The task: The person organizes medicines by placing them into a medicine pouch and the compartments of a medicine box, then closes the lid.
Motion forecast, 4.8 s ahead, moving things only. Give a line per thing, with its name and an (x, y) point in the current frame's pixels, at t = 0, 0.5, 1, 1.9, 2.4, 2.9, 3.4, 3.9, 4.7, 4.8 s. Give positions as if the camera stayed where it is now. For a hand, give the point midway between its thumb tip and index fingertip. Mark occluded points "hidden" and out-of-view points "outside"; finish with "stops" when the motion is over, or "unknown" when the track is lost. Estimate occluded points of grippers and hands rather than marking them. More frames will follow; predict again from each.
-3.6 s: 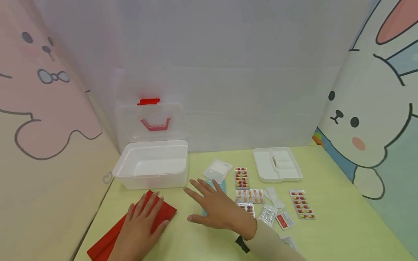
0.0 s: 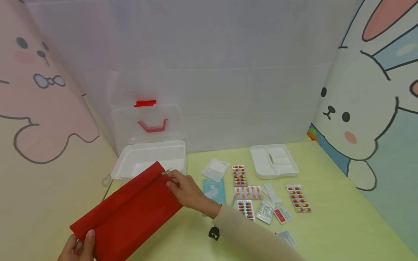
red zippered medicine pouch: (129, 214) (154, 190) (179, 171) (213, 160) (222, 163) (223, 159) (224, 155) (215, 156) (223, 160) (223, 161)
left hand: (89, 229) (113, 195) (139, 175) (176, 157) (185, 158) (185, 155) (204, 166) (227, 174) (241, 169) (243, 169)
right hand: (167, 182) (192, 164) (217, 151) (252, 149) (258, 154) (257, 155) (248, 161) (238, 170) (243, 171) (244, 170)

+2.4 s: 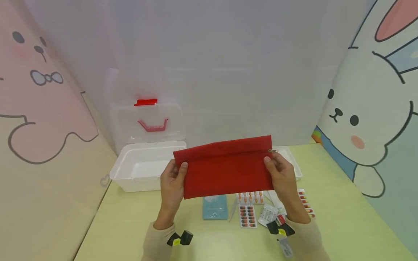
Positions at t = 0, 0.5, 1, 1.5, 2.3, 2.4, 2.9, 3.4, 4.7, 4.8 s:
red zippered medicine pouch: (225, 167) (227, 164) (228, 160) (219, 161) (227, 165) (226, 166) (227, 168) (236, 172) stops
left hand: (186, 161) (186, 157) (207, 170) (231, 179) (246, 175) (247, 174) (246, 174) (239, 172) (218, 166) (217, 166)
right hand: (263, 158) (262, 160) (252, 165) (242, 175) (247, 176) (248, 175) (250, 174) (252, 174) (266, 175) (266, 174)

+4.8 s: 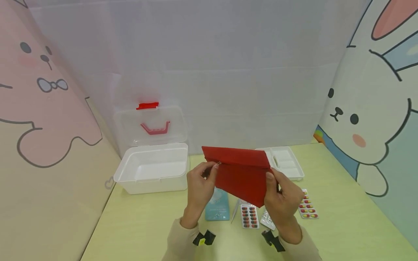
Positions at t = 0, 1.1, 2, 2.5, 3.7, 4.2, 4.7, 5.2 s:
red zippered medicine pouch: (238, 174) (241, 171) (247, 174) (243, 177) (241, 199) (238, 189) (220, 174) (218, 183)
left hand: (217, 166) (194, 163) (194, 163) (202, 163) (221, 202) (219, 190) (212, 176) (217, 179)
right hand: (265, 173) (280, 165) (284, 166) (279, 166) (260, 177) (256, 165) (236, 169) (219, 180)

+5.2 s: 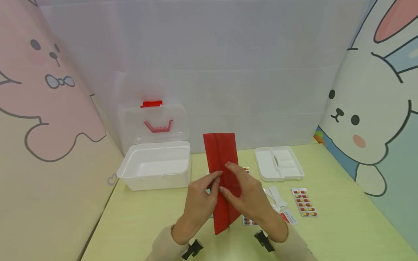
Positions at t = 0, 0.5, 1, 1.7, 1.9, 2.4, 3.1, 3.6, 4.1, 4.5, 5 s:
red zippered medicine pouch: (222, 180) (224, 181) (223, 182) (224, 182) (223, 184) (222, 180) (222, 175) (218, 177) (212, 180) (207, 182) (194, 178)
left hand: (221, 177) (224, 181) (225, 182) (221, 181) (215, 179) (204, 176) (191, 176) (189, 176) (187, 174) (184, 172) (173, 169)
right hand: (222, 177) (224, 179) (227, 178) (228, 181) (230, 179) (238, 177) (245, 177) (239, 175) (229, 176) (225, 176) (237, 177)

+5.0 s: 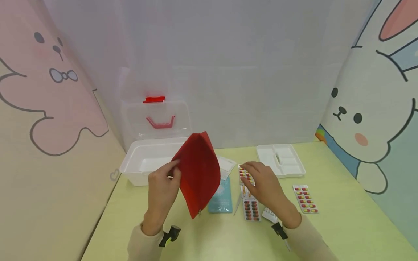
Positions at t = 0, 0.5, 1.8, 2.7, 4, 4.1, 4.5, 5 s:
red zippered medicine pouch: (198, 174) (195, 175) (197, 176) (202, 176) (216, 176) stops
thin metal tweezers: (238, 204) (238, 204) (234, 205) (232, 176) hidden hidden hidden hidden
left hand: (177, 165) (175, 167) (178, 169) (184, 169) (204, 171) stops
right hand: (240, 174) (239, 197) (236, 204) (232, 179) (217, 173) (217, 173) (216, 175) (214, 178)

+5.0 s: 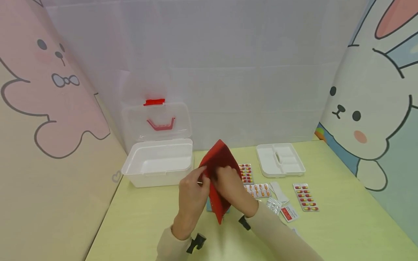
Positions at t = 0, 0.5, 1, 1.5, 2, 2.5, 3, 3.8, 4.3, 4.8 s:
red zippered medicine pouch: (216, 176) (211, 180) (198, 177) (195, 177) (195, 177) (197, 178) stops
left hand: (205, 171) (196, 169) (182, 166) (178, 166) (179, 167) (181, 168) stops
right hand: (214, 178) (219, 164) (245, 157) (262, 181) (267, 203) (267, 213) (268, 210) (267, 204) (265, 211) (255, 215)

